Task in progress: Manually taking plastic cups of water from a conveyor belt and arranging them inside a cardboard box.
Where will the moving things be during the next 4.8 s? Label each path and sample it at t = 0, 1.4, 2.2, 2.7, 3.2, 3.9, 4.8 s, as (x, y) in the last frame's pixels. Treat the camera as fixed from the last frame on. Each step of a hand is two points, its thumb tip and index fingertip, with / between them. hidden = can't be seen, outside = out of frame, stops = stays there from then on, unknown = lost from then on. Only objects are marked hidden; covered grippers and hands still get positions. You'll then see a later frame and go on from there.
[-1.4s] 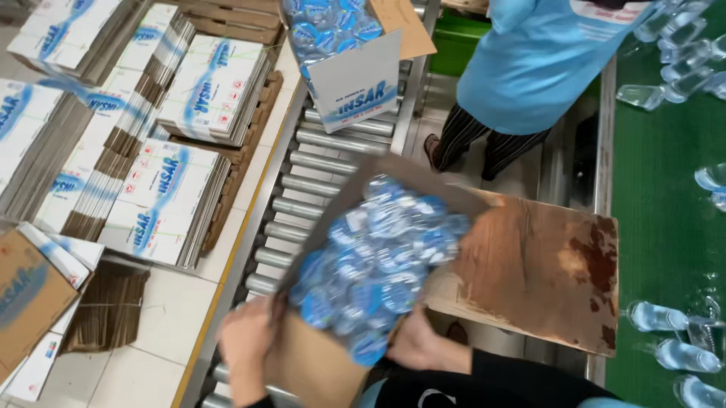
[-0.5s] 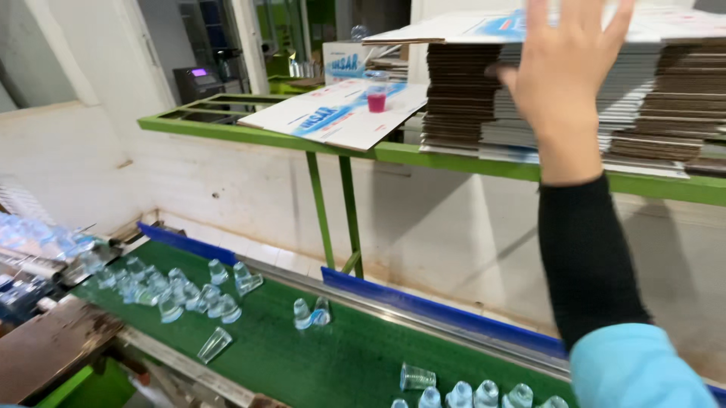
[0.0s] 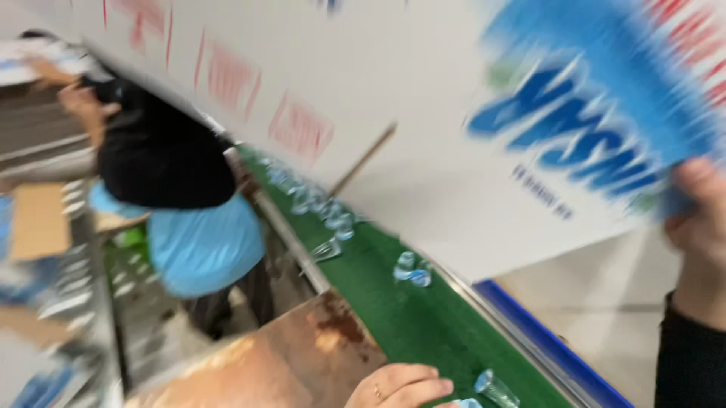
white and brown INSAR cardboard box: (442, 119) (235, 373) (259, 390) (262, 361) (266, 357) stops
bunch of sealed water cups: hidden hidden hidden hidden outside (497, 393) (244, 344)
bunch of sealed water cups: hidden hidden hidden hidden outside outside (283, 360)
left hand: outside outside/(270, 348) outside (207, 401)/(165, 391) (448, 380)/outside outside/(495, 405) (278, 354)/(250, 333)
right hand: (689, 168)/(699, 121) (337, 316)/(349, 294) (301, 381)/(317, 332) outside outside outside/(539, 407) (284, 382)/(270, 351)

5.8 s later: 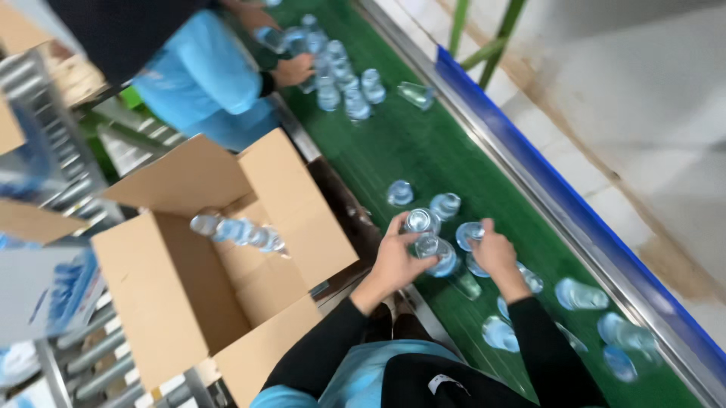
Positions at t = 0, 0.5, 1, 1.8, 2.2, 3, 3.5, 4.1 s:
bunch of sealed water cups: (428, 240) (231, 247) (237, 257) (237, 257) (237, 257) (237, 257) hidden hidden
bunch of sealed water cups: (473, 245) (270, 249) (286, 272) (286, 272) (286, 272) hidden hidden hidden
bunch of sealed water cups: hidden hidden hidden (447, 221) (263, 289) (262, 299) (262, 299) hidden
bunch of sealed water cups: hidden hidden hidden (523, 307) (238, 192) (258, 212) hidden hidden
bunch of sealed water cups: hidden hidden hidden hidden hidden (446, 225) (434, 225) (226, 199)
bunch of sealed water cups: hidden hidden hidden hidden hidden hidden (476, 312) (406, 286)
left hand: (438, 268)/(431, 243) (265, 249)/(247, 243) (420, 283)/(422, 263) (453, 240)/(443, 228) (295, 301)/(274, 280) (461, 260)/(476, 246) (432, 216)/(436, 237) (269, 217)/(226, 200)
right hand: (467, 244)/(483, 231) (274, 282)/(258, 264) (494, 300)/(490, 296) (519, 314)/(530, 295) (252, 209)/(242, 183) (458, 277)/(480, 254) (469, 330)/(481, 312) (423, 319)/(414, 285)

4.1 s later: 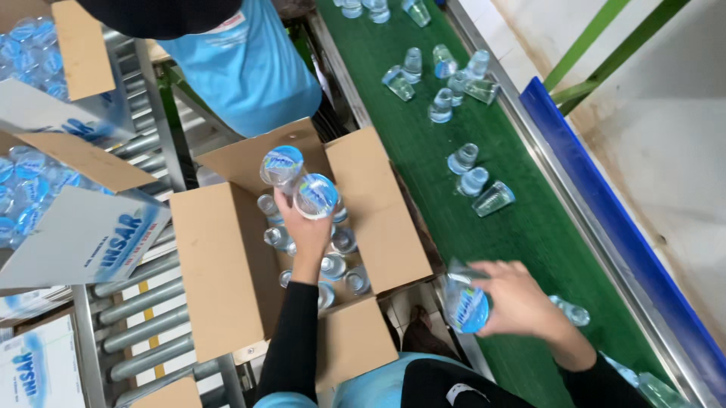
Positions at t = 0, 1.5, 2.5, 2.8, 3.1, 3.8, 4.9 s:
bunch of sealed water cups: (299, 181) (284, 202) (284, 202) (284, 202) hidden hidden hidden
bunch of sealed water cups: (465, 300) hidden (318, 191) hidden hidden hidden hidden
bunch of sealed water cups: hidden (501, 257) (299, 228) (301, 231) (319, 233) hidden hidden
bunch of sealed water cups: hidden outside (320, 230) (317, 212) hidden hidden hidden
bunch of sealed water cups: hidden hidden hidden hidden hidden (522, 271) (229, 323)
bunch of sealed water cups: hidden hidden hidden hidden hidden (565, 337) (330, 271)
left hand: (344, 207)/(304, 182) (497, 261)/(495, 262) (326, 248)/(295, 242) (323, 247)/(324, 252) (347, 246)/(347, 238) (514, 260)/(512, 275) (283, 327)/(232, 301)
right hand: (477, 338)/(470, 301) outside (320, 260)/(336, 229) (324, 247)/(317, 223) (442, 249)/(450, 248) (556, 360)/(562, 341) (320, 305)/(319, 256)

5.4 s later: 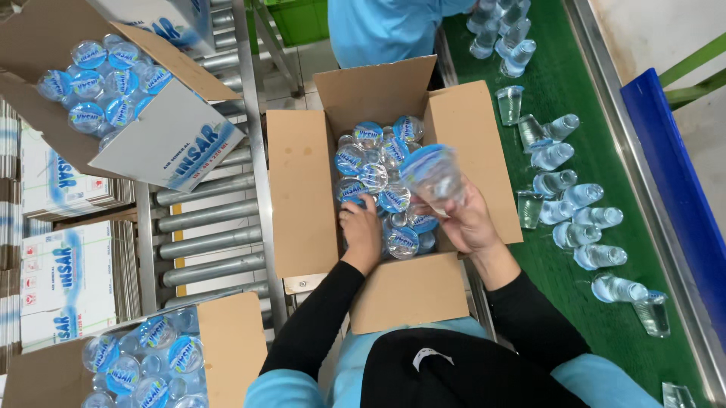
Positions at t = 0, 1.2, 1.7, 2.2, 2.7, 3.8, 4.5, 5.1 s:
bunch of sealed water cups: hidden (593, 278) (577, 284) (351, 163) (371, 164) (371, 164) (371, 164) hidden
bunch of sealed water cups: hidden (559, 349) (569, 312) (387, 142) (406, 157) (406, 157) (406, 157) hidden
bunch of sealed water cups: hidden hidden hidden hidden hidden (410, 232) (419, 218) (419, 218)
bunch of sealed water cups: hidden hidden hidden hidden (589, 272) (482, 221) (426, 204) hidden
left hand: (379, 223)/(361, 199) (585, 323)/(590, 284) (567, 317)/(566, 290) (376, 180)/(356, 164) (530, 252)/(533, 222) (420, 254)/(400, 239) (570, 313)/(585, 293) (619, 374)/(635, 360)
right hand: (442, 209)/(447, 180) (572, 351)/(576, 342) (570, 320)/(584, 314) (387, 155)/(383, 130) (562, 263)/(589, 249) (481, 234)/(503, 197) (591, 326)/(647, 313) (684, 361)/(717, 357)

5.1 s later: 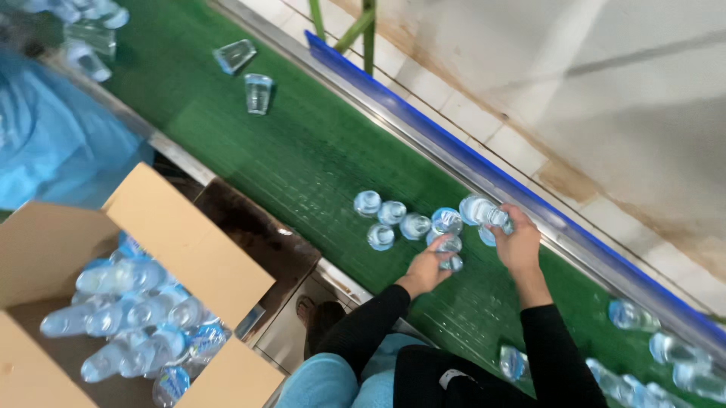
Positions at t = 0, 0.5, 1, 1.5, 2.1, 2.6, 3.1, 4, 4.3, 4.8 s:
bunch of sealed water cups: (446, 249) (177, 391) outside (181, 353) hidden hidden hidden hidden hidden hidden
bunch of sealed water cups: (487, 216) (58, 237) (82, 390) (209, 324) hidden hidden hidden hidden hidden hidden
bunch of sealed water cups: hidden hidden hidden hidden (389, 161) (380, 142) (44, 283) (64, 272) (68, 288) (68, 288)
bunch of sealed water cups: hidden hidden hidden hidden (526, 318) (463, 276) (282, 228) (114, 241) stops
bunch of sealed water cups: hidden hidden hidden hidden hidden hidden hidden hidden (332, 230) (371, 224)
bunch of sealed water cups: hidden hidden hidden hidden hidden hidden hidden hidden (362, 174) (426, 187)
left hand: (458, 277)/(462, 256) outside/(184, 387) outside (191, 382)/(188, 350) (418, 192)/(398, 181) (387, 139)/(372, 140) (132, 271)/(42, 298) (193, 252)/(135, 230) (341, 237)/(315, 227) (379, 244)/(374, 236)
right hand: (488, 232)/(501, 214) (128, 228)/(76, 224) outside/(80, 388) (209, 345)/(199, 322) (513, 336)/(519, 335) (455, 301)/(469, 301) (283, 284)/(267, 225) (207, 205)/(221, 203) (355, 191)/(370, 159) (420, 187)/(424, 188)

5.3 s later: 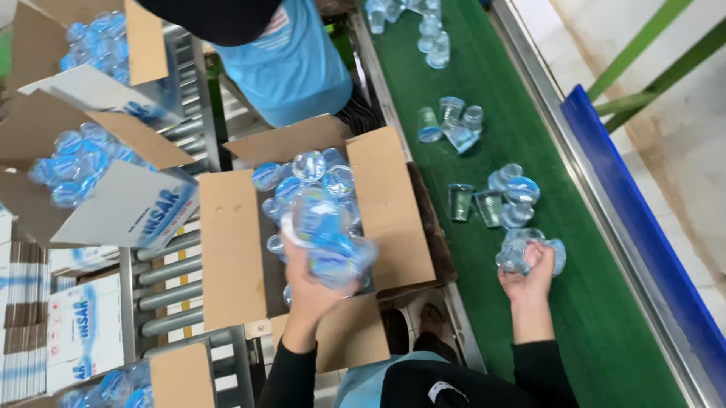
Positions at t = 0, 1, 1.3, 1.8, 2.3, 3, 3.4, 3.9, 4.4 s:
white and brown INSAR cardboard box: (309, 232) (309, 232) (309, 232) (309, 232) (309, 232) (327, 239) (337, 235) (357, 225) (356, 225)
open INSAR box full of water cups: (91, 176) (91, 176) (91, 176) (91, 176) (91, 176) (91, 176) (91, 176) (60, 210) (66, 297)
bunch of sealed water cups: (327, 238) (304, 227) (294, 227) (294, 227) (294, 227) hidden hidden hidden hidden
bunch of sealed water cups: (529, 253) (387, 225) (342, 217) (342, 217) (342, 217) hidden hidden hidden hidden
bunch of sealed water cups: hidden hidden hidden (570, 342) (288, 287) (290, 295) stops
bunch of sealed water cups: hidden hidden (577, 336) (631, 400) (617, 335) (365, 277) (390, 265) (385, 257) (388, 258)
left hand: (376, 285)/(308, 215) (370, 232)/(360, 194) (485, 289)/(479, 266) (582, 361)/(566, 337) (340, 300)/(263, 297) (265, 305)/(252, 316) (247, 298)/(263, 307) (214, 196)/(203, 184) (208, 309)/(211, 307)
right hand: (537, 244)/(524, 245) (398, 261)/(404, 249) (552, 341)/(610, 343) outside/(612, 389) (594, 333)/(612, 340) (396, 316)/(373, 276) (375, 263)/(372, 235) (365, 258)/(368, 232) (362, 245)/(366, 230)

